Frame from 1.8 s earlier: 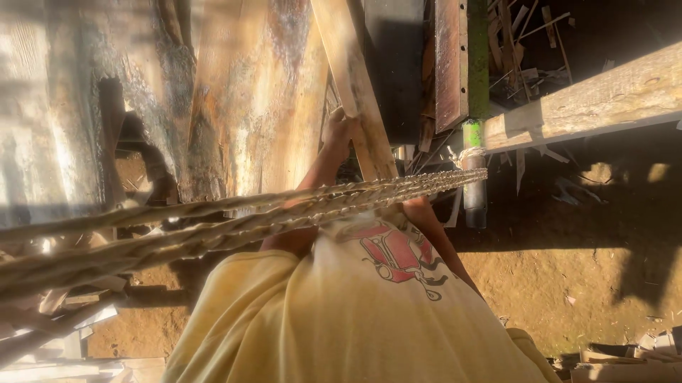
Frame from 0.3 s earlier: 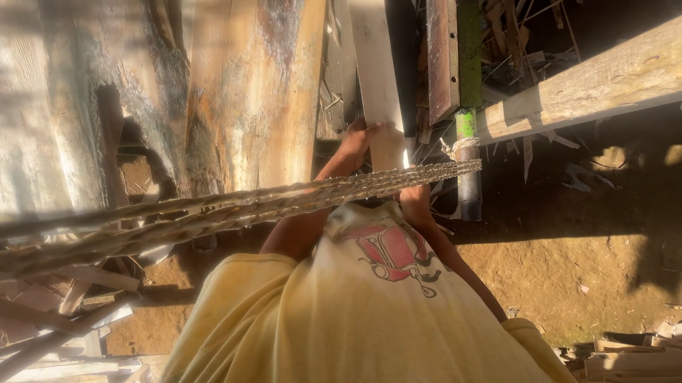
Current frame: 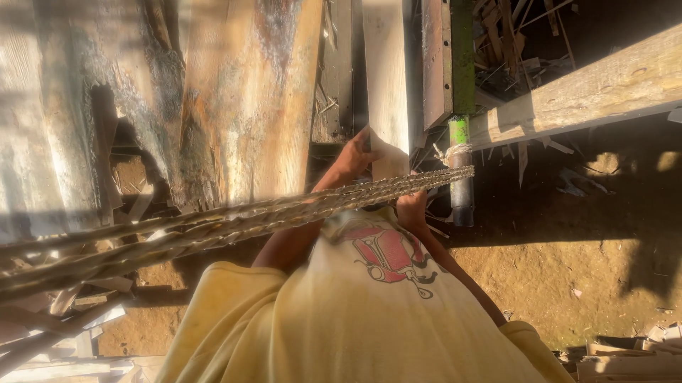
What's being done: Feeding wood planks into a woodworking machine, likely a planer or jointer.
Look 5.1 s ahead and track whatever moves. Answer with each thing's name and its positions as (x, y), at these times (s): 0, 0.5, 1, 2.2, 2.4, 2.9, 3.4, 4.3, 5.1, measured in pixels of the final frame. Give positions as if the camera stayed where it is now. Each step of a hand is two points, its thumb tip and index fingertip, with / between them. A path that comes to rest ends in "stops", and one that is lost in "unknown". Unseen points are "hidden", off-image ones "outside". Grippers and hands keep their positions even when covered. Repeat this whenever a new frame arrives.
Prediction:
narrow pale wood strip: (387, 87) (382, 86) (395, 59) (394, 79) (361, 87) (311, 75) (255, 116) (216, 72) (244, 127)
green cutter blade lever with rope-tied handle: (460, 87) (454, 87) (454, 76) (424, 102) (418, 102) (432, 82) (421, 90) (392, 105) (390, 69)
left hand: (382, 151)/(377, 128) (376, 137)/(365, 104) (390, 95)/(379, 61) (377, 85)/(375, 53) (353, 108)/(352, 80) (304, 133)/(274, 101) (253, 104)/(259, 96) (226, 71)/(233, 72) (226, 114)/(217, 107)
right hand: (398, 192)/(398, 184) (474, 172)/(452, 159) (436, 180)/(454, 151) (414, 186)/(432, 162) (412, 189)/(424, 173) (424, 185)/(437, 165) (418, 193)/(431, 167) (391, 191)/(412, 174) (332, 173)/(330, 170)

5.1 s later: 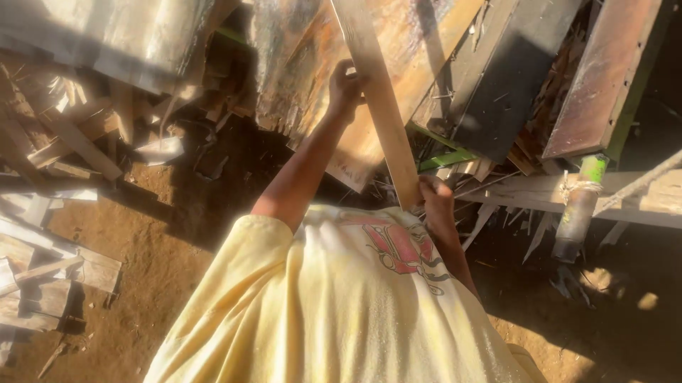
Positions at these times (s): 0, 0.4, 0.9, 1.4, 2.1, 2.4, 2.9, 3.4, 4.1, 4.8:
narrow pale wood strip: (375, 96) (147, 64) hidden hidden hidden hidden hidden hidden hidden hidden
wide thin plank with dark knot: (357, 69) (357, 69) (357, 69) (352, 54) (404, 69) (461, 72) (376, 80) (370, 89) (388, 74) (417, 100)
left hand: (371, 76)/(363, 64) (154, 66)/(141, 52) (254, 127)/(255, 120) (264, 115)/(268, 111) (370, 116)/(373, 106) (376, 100)/(393, 107) (309, 121)/(314, 116) (296, 131)/(305, 134) (373, 86)/(358, 61) (330, 131)/(321, 108)
right hand: (423, 182)/(420, 178) (269, 116)/(266, 101) (358, 171)/(387, 171) (363, 154)/(374, 147) (385, 172)/(388, 160) (361, 152)/(377, 138) (416, 160)/(434, 150) (413, 124)/(426, 120) (408, 125)/(419, 111) (440, 174)/(447, 168)

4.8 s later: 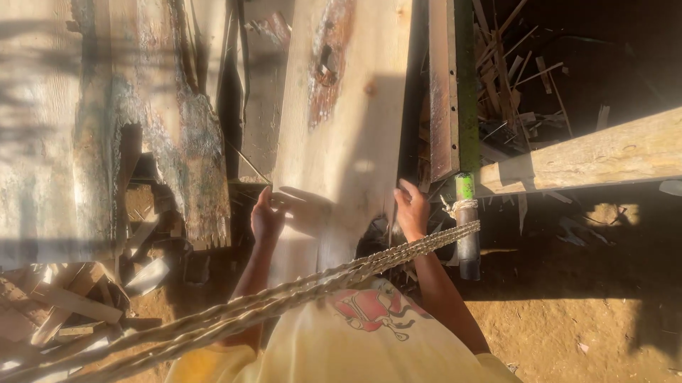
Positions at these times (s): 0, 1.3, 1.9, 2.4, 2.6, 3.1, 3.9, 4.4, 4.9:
wide thin plank with dark knot: (341, 144) (366, 130) (343, 111) (368, 121) (371, 129) (349, 124) (341, 120) (340, 140) (321, 138)
green cutter blade lever with rope-tied handle: (465, 133) (463, 134) (453, 125) (474, 129) (477, 138) (462, 136) (458, 144) (441, 163) (460, 159)
left hand: (286, 205)/(269, 190) (328, 170)/(328, 150) (309, 163)/(319, 149) (342, 162)/(341, 144) (339, 159)/(338, 145) (325, 165)/(323, 151) (324, 171)/(321, 158) (326, 178)/(322, 164) (313, 187)/(306, 167)
right hand: (399, 191)/(404, 181) (452, 237)/(454, 212) (428, 233)/(430, 205) (445, 236)/(446, 208) (450, 238)/(452, 215) (443, 235)/(448, 207) (440, 235)/(446, 217) (421, 241)/(436, 224) (438, 245)/(443, 221)

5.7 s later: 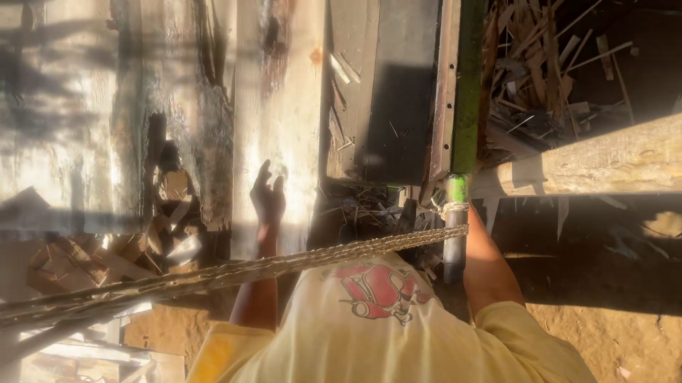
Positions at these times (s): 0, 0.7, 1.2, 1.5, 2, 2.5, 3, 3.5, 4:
wide thin plank with dark knot: (277, 128) (258, 144) stops
narrow wood strip with jagged end: (479, 73) (513, 37) (237, 106) (247, 117) (281, 88) (256, 75) (324, 110) (310, 119) (309, 126)
green cutter blade lever with rope-tied handle: (462, 133) (462, 133) (462, 133) (453, 139) (472, 127) (445, 144) (450, 136) (453, 138) (451, 125)
left hand: (279, 176)/(266, 159) (416, 36)/outside (238, 107)/(245, 101) (278, 106)/(282, 105) (323, 85)/(331, 87) (305, 86)/(309, 83) (297, 145)/(296, 138) (289, 135)/(292, 129) (284, 141)/(310, 130)
right hand: (455, 163)/(457, 165) (543, 149)/(544, 135) (489, 166)/(501, 143) (435, 236)/(444, 203) (441, 238)/(462, 192) (425, 229)/(437, 213) (426, 229)/(440, 213) (431, 231)/(446, 218) (430, 226)/(444, 212)

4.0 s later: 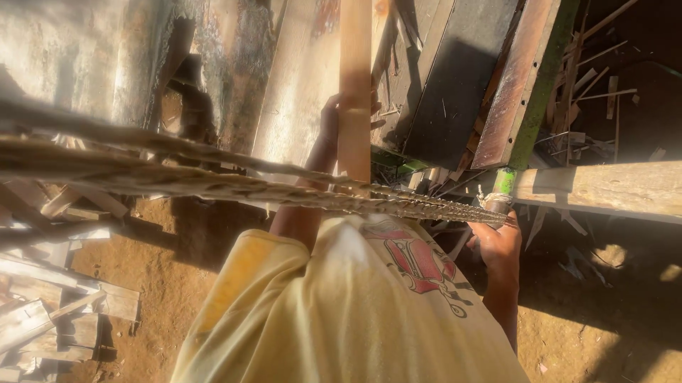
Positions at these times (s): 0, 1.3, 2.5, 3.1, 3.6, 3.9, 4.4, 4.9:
wide thin plank with dark knot: (309, 96) (309, 96) (295, 79) (308, 59) (332, 52) (372, 73) (378, 87) (384, 78)
narrow wood strip with jagged end: (355, 90) (165, 149) hidden hidden hidden hidden hidden hidden
green cutter blade lever with rope-tied handle: (524, 128) (516, 107) stops
left hand: (342, 94)/(369, 92) (190, 177)/(182, 168) (278, 141)/(254, 121) (343, 64)/(341, 57) (346, 55)/(352, 52) (361, 76)/(352, 55) (328, 133)/(318, 120) (427, 54)/(409, 29)
right hand: (471, 217)/(486, 207) (250, 197)/(248, 180) (319, 161)/(319, 158) (318, 166)/(316, 157) (348, 153)/(342, 144) (371, 130)/(371, 113) (390, 123)/(401, 120) (391, 122)/(402, 108)

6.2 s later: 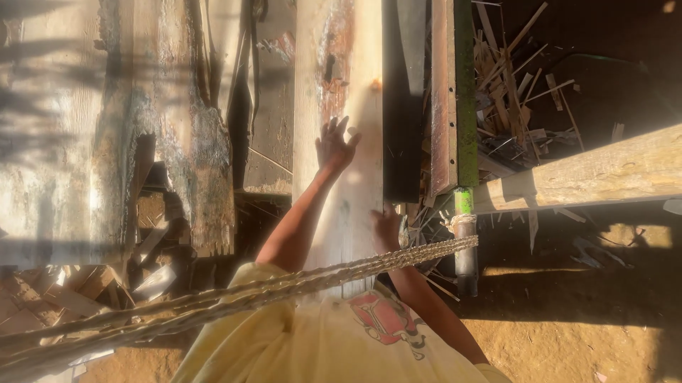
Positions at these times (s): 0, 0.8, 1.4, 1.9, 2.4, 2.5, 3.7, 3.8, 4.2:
wide thin plank with dark knot: (337, 147) (364, 156) (366, 153) (358, 145) (360, 141) (359, 140) (361, 149) (362, 149) (355, 143)
green cutter blade lever with rope-tied handle: (465, 147) (465, 147) (465, 147) (451, 143) (434, 162) (433, 162) (432, 169) (434, 165) (435, 171)
left hand: (355, 135)/(343, 121) (318, 193)/(318, 182) (318, 175)/(324, 173) (316, 205)/(317, 206) (316, 199)/(319, 198) (315, 200)/(319, 197) (316, 198)/(310, 175) (317, 200)/(310, 179) (322, 199)/(314, 171)
right hand: (376, 212)/(382, 198) (400, 201)/(413, 183) (406, 197)/(417, 179) (450, 217)/(441, 210) (417, 259)/(427, 232) (416, 258)/(426, 233) (417, 266)/(424, 241) (416, 266)/(423, 239) (405, 266)/(416, 234)

